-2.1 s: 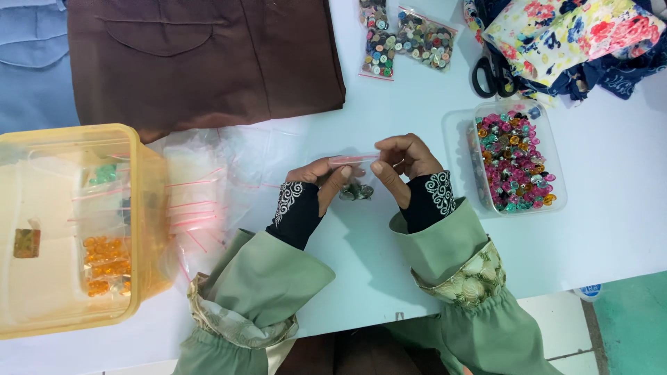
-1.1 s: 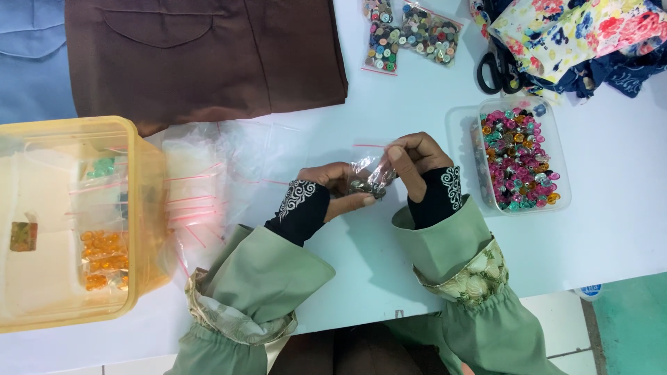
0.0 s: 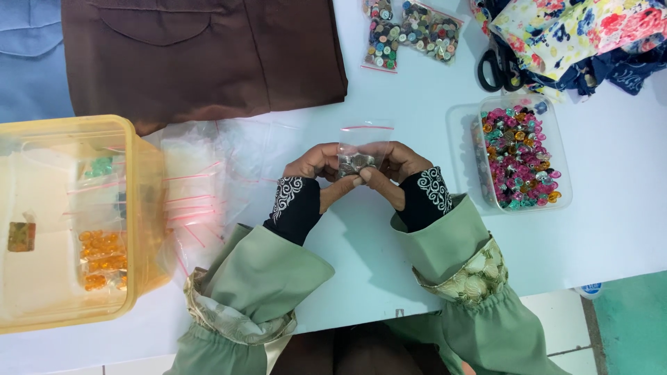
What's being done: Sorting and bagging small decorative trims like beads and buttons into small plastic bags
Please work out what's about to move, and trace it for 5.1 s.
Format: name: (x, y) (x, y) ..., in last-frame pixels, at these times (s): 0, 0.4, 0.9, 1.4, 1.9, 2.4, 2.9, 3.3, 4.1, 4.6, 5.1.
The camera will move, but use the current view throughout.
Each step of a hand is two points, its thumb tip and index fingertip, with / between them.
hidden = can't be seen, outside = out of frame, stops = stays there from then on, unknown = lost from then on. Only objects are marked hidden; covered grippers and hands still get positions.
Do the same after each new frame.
small zip bag of grey buttons: (363, 152) (366, 153) (368, 153) (371, 154) (357, 143) (358, 138) (361, 142) (351, 188) (341, 157) (371, 162) (377, 153)
left hand: (341, 169)/(348, 154) (357, 175)/(349, 143) (348, 177)/(355, 158) (359, 166)/(346, 142) (368, 181)/(353, 142) (352, 166)/(345, 142) (353, 170)/(354, 152) (349, 175)/(349, 153) (338, 160)/(343, 150) (355, 168)/(344, 131) (360, 167)/(347, 128)
right hand: (365, 171)/(364, 151) (366, 168)/(364, 153) (364, 170)/(361, 159) (376, 157)/(375, 153) (371, 156)/(362, 149) (365, 165)/(370, 150) (367, 164)/(370, 156) (365, 166)/(365, 163) (364, 167)/(366, 159) (403, 142)/(392, 150) (385, 144)/(389, 144)

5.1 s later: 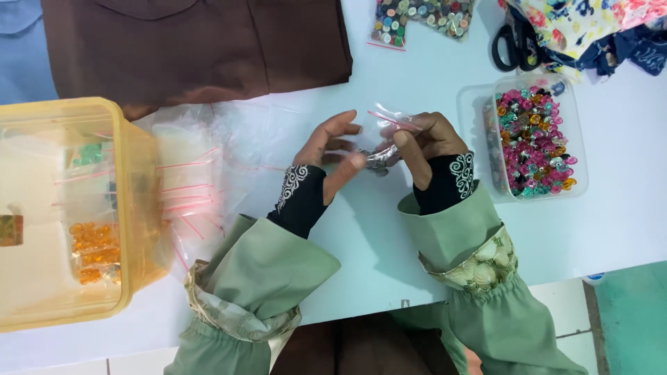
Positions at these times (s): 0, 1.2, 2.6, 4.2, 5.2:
small zip bag of grey buttons: (384, 142) (353, 169) hidden hidden hidden
left hand: (364, 157)/(351, 114) (357, 153)/(350, 131) (148, 190)/(147, 166) (495, 145)/(496, 133) (479, 133)/(489, 111)
right hand: (392, 132)/(395, 133) (377, 152)/(370, 149) (161, 192)/(135, 173) (462, 139)/(461, 123) (502, 135)/(498, 129)

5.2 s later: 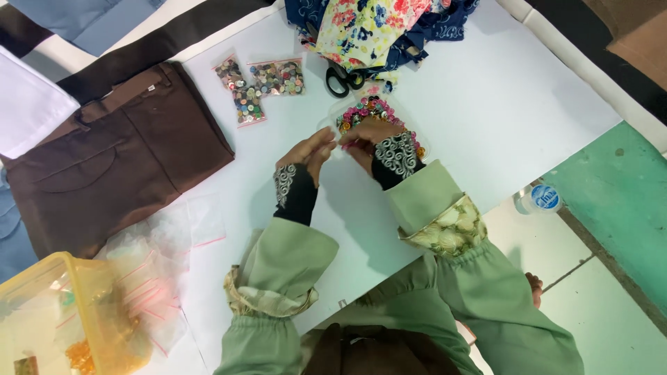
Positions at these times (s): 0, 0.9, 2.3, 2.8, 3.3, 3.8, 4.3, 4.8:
bunch of pink buttons: (343, 145) (258, 199) stops
bunch of pink buttons: hidden hidden hidden hidden (371, 133) (371, 133) (313, 150) (260, 197)
left hand: (328, 147)/(326, 128) (248, 209)/(237, 174) (377, 139)/(373, 137) (371, 160)/(374, 139) (380, 134)/(378, 122) (373, 132)/(373, 116) (325, 154)/(320, 132) (251, 191)/(252, 177)
right hand: (345, 140)/(342, 137) (269, 196)/(251, 189) (379, 134)/(378, 126) (378, 141)/(370, 134) (389, 129)/(384, 118) (391, 125)/(384, 115) (354, 134)/(346, 123) (264, 189)/(260, 189)

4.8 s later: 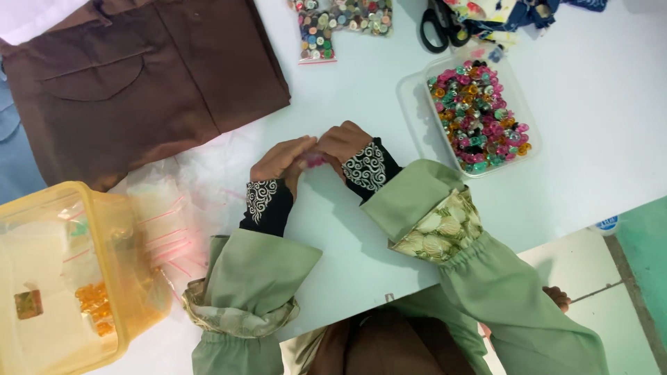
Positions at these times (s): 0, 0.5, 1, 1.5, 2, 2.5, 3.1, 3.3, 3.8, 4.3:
bunch of pink buttons: (313, 160) (321, 154) (321, 150) (318, 153) (318, 152) hidden hidden hidden (335, 143) hidden
left hand: (305, 152)/(310, 135) (277, 142)/(292, 120) (267, 135)/(277, 114) (266, 136)/(277, 116) (266, 143)/(273, 123) (271, 143)/(277, 123) (270, 140)/(275, 122) (269, 141)/(273, 121) (297, 170)/(287, 135) (310, 164)/(308, 147)
right hand: (318, 151)/(313, 150) (328, 142)/(310, 140) (319, 157)/(310, 138) (327, 150)/(318, 140) (325, 151)/(320, 148) (322, 146)/(319, 145) (306, 164)/(297, 158) (300, 168)/(294, 165) (351, 130)/(333, 121) (310, 171)/(302, 160)

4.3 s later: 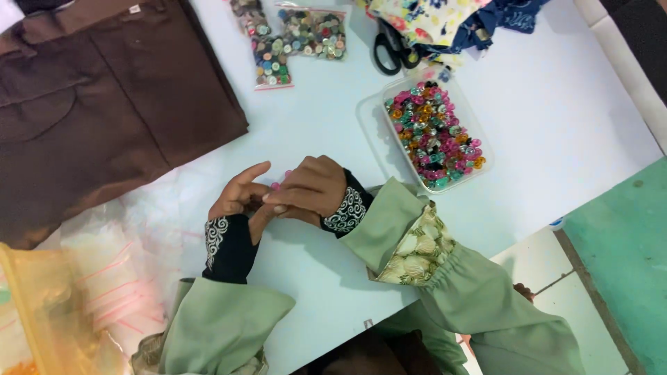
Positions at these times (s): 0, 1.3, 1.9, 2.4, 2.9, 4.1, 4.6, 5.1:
small clear zip bag with red seal: hidden hidden hidden (216, 207) (263, 193) (259, 199) (255, 202) (250, 197)
left hand: (275, 201)/(271, 182) (282, 193)/(273, 175) (207, 188)/(194, 189) (196, 201)/(226, 189) (193, 212)/(232, 172) (257, 205)/(245, 204) (256, 200)/(251, 208) (256, 197)/(237, 183)
right hand: (275, 210)/(266, 198) (366, 118)/(378, 106) (270, 197)/(268, 173) (251, 230)/(239, 191) (277, 190)/(270, 173) (265, 206)/(267, 209) (267, 213)/(261, 202) (261, 209)/(255, 195)

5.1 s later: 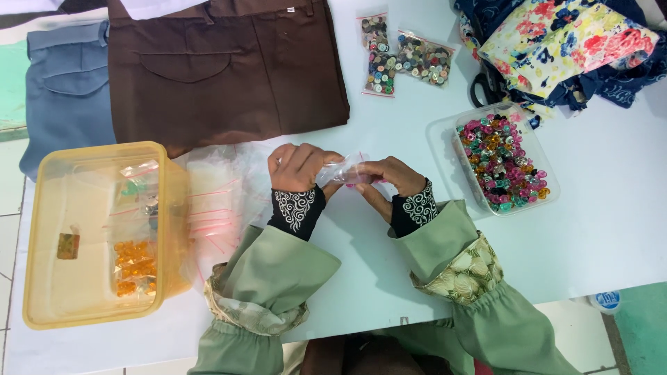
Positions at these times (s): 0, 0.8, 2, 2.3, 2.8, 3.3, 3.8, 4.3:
left hand: (347, 174)/(340, 157) (348, 171)/(346, 156) (364, 188)/(357, 162) (367, 189)/(358, 162) (360, 179)/(348, 149) (365, 181)/(351, 154) (370, 186)/(357, 163) (357, 181)/(345, 151)
right hand: (349, 185)/(349, 171) (349, 190)/(341, 176) (373, 170)/(369, 159) (365, 175)/(361, 164) (371, 178)/(361, 168) (378, 176)/(370, 167) (370, 165)/(366, 161) (364, 182)/(361, 180)

